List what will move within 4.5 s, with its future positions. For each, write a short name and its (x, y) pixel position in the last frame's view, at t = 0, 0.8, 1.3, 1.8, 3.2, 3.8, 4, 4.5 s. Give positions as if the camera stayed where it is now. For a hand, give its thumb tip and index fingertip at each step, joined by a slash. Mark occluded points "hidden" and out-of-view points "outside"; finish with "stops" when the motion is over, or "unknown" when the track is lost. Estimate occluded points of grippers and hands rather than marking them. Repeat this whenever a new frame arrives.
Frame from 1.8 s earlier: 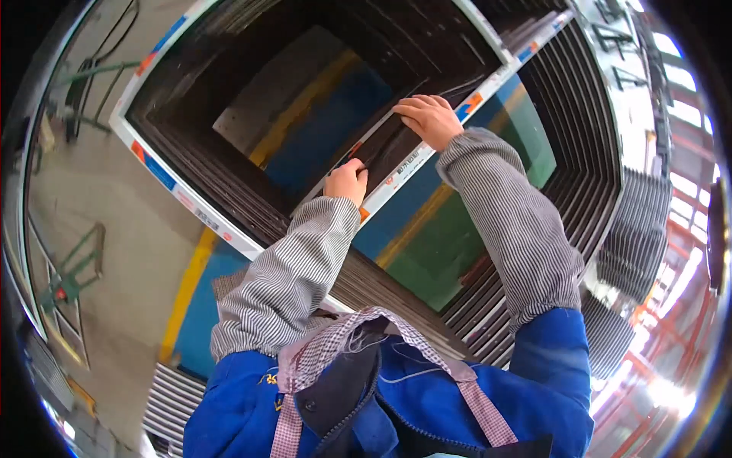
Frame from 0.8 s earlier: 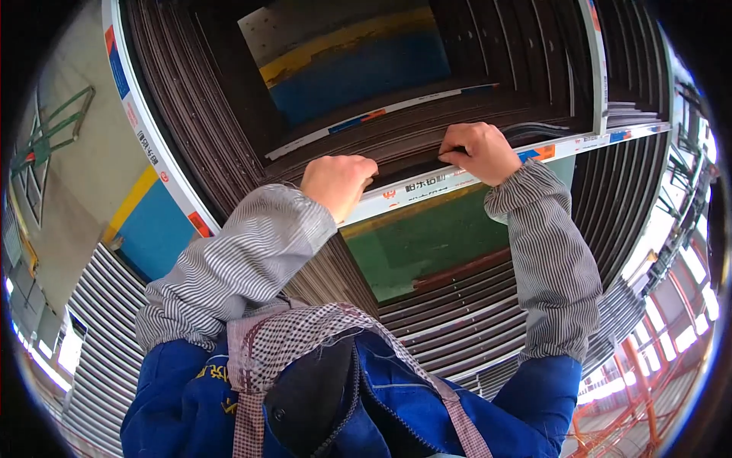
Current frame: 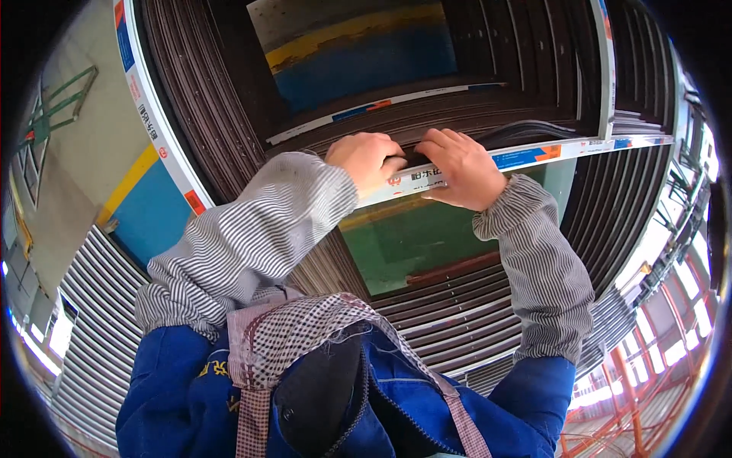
black rubber seal strip: (412, 158) (414, 159) (401, 159) (377, 163) (405, 164) (401, 166) (392, 169) (389, 167)
left hand: (404, 170)/(396, 158) (392, 161)/(391, 157) (395, 197)/(391, 155) (362, 202)/(364, 157) (326, 215)/(320, 192) (303, 216)/(310, 189) (303, 219)/(304, 192) (305, 220)/(307, 195)
right hand: (434, 186)/(423, 152) (430, 178)/(426, 158) (420, 180)/(416, 161) (400, 190)/(392, 160) (348, 201)/(337, 183) (339, 206)/(319, 192) (329, 209)/(315, 193) (335, 207)/(314, 191)

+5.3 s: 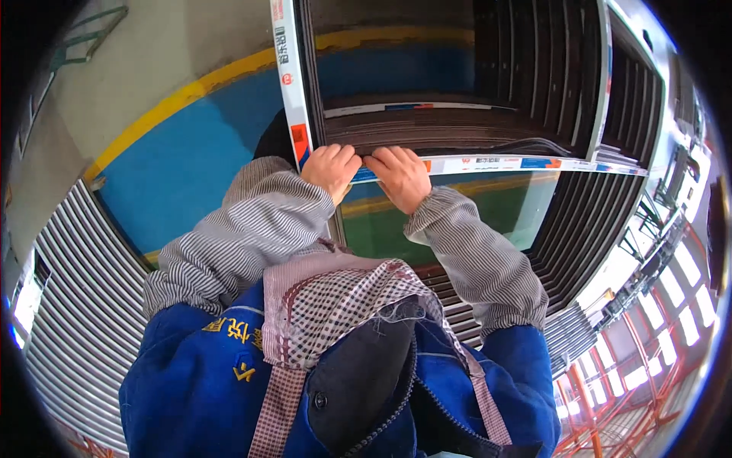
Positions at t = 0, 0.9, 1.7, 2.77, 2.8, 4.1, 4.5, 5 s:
black rubber seal strip: (451, 151) (462, 149) (475, 147) (495, 138) (500, 137) (505, 151) (506, 143) (513, 155)
left hand: (350, 184)/(359, 160) (369, 179)/(371, 150) (378, 181)/(378, 150) (420, 163)/(428, 142) (421, 164)/(428, 142) (509, 155)/(503, 150) (516, 152)/(511, 147) (521, 148)/(541, 178)
right hand: (385, 174)/(378, 163) (402, 166)/(403, 150) (419, 166)/(424, 149) (438, 153)/(441, 144) (439, 153)/(442, 143) (501, 156)/(505, 179) (509, 149)/(512, 174) (507, 151)/(512, 171)

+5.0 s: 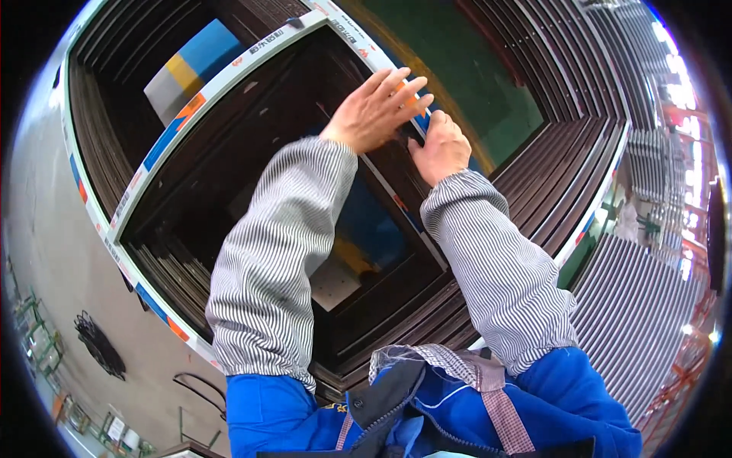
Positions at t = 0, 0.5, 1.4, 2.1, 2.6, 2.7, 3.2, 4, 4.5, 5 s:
black rubber seal strip: (411, 131) (412, 126) (385, 91) (378, 91) (378, 95) (400, 125) (425, 160) (439, 188) (443, 192) (449, 204)
left hand: (399, 132)/(424, 95) (403, 109)/(421, 94) (373, 81)/(398, 59) (364, 76)/(395, 51) (365, 68)/(380, 50) (369, 92)/(398, 59) (420, 145)/(439, 129) (435, 167)/(459, 152) (439, 179)/(460, 164) (442, 192)/(465, 173)
right hand: (412, 141)/(432, 125) (411, 136)/(434, 123) (390, 105)/(411, 91) (383, 101)/(406, 85) (392, 114)/(410, 86) (414, 152)/(433, 112) (428, 172)/(448, 149) (442, 201)/(464, 173) (445, 202)/(464, 180) (452, 210)/(471, 191)

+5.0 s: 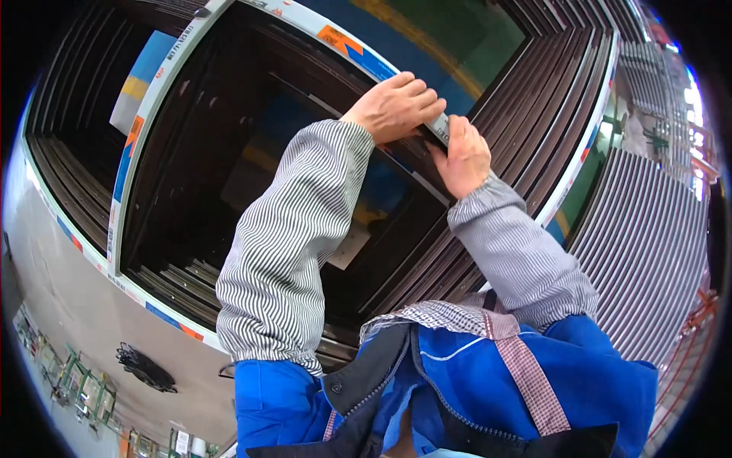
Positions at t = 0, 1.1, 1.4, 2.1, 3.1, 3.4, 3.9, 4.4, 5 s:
black rubber seal strip: (427, 135) (294, 24) (236, 17) (217, 50) (208, 52) (218, 37) (231, 14) (242, 11) (200, 62)
left hand: (417, 124)/(436, 98) (287, 26)/outside (217, 50)/(180, 20) (199, 61)/(176, 42) (203, 63)/(182, 34) (212, 53)/(191, 26) (210, 25)/(199, 11) (227, 11)/outside (179, 78)/(166, 63)
right hand: (433, 142)/(449, 117) (301, 32)/(313, 2) (250, 45)/(251, 13) (226, 31)/(218, 40) (224, 44)/(221, 34) (224, 12)/(208, 3) (265, 19)/outside (270, 22)/outside (216, 55)/(177, 38)

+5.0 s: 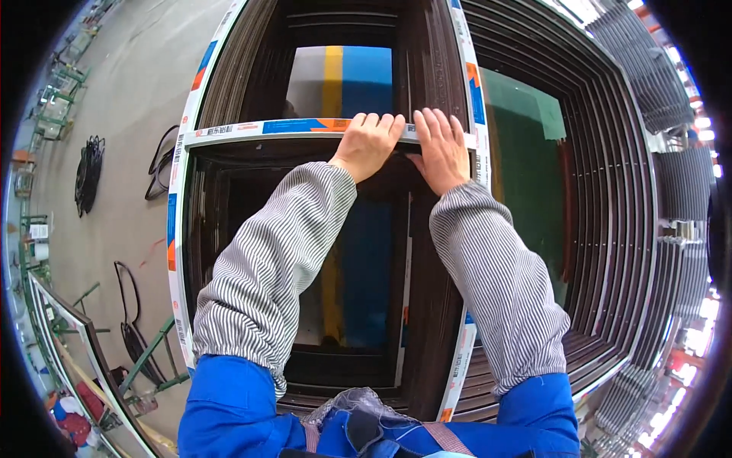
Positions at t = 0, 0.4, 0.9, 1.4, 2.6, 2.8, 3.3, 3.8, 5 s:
black rubber seal strip: (405, 147) (387, 147) (381, 144) (352, 141) (329, 126) (313, 132) (306, 129) (291, 128) (287, 123)
left hand: (385, 134)/(394, 115) (368, 138)/(381, 113) (346, 132)/(354, 110) (316, 135)/(319, 109) (271, 135)/(270, 109) (251, 142)/(249, 115) (238, 136)/(237, 116) (221, 132)/(219, 122) (211, 134)/(208, 124)
right hand: (414, 155)/(419, 115) (402, 152)/(403, 115) (379, 147)/(383, 116) (347, 146)/(351, 115) (293, 136)/(292, 110) (279, 143)/(274, 115) (263, 143)/(254, 117) (245, 146)/(240, 120) (230, 143)/(229, 123)

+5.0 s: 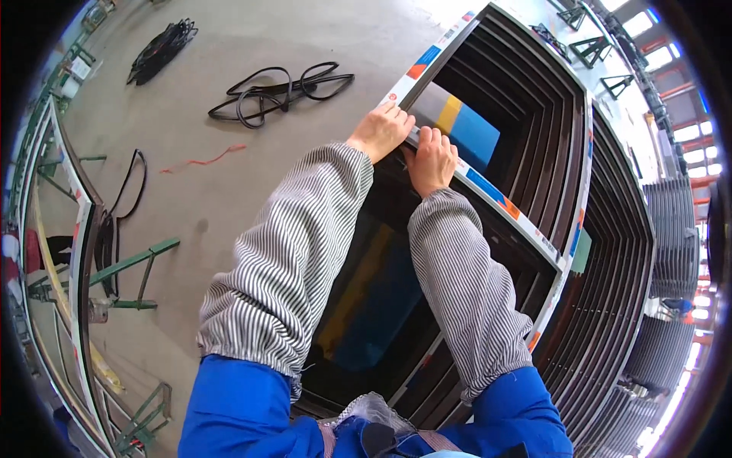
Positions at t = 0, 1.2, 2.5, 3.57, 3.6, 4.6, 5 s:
black rubber seal strip: (404, 148) (431, 178) (431, 178) hidden hidden hidden hidden
left hand: (398, 130)/(402, 119) (362, 147)/(344, 131) (353, 132)/(344, 99) (324, 169)/(316, 124) (321, 173)/(312, 127) (311, 185)/(301, 141) (312, 182)/(300, 142)
right hand: (404, 150)/(421, 135) (513, 282)/(532, 265) (505, 363)/(522, 355) (506, 360)/(523, 354) (506, 360)/(523, 354) (504, 361)/(522, 354) (487, 341)/(508, 317)

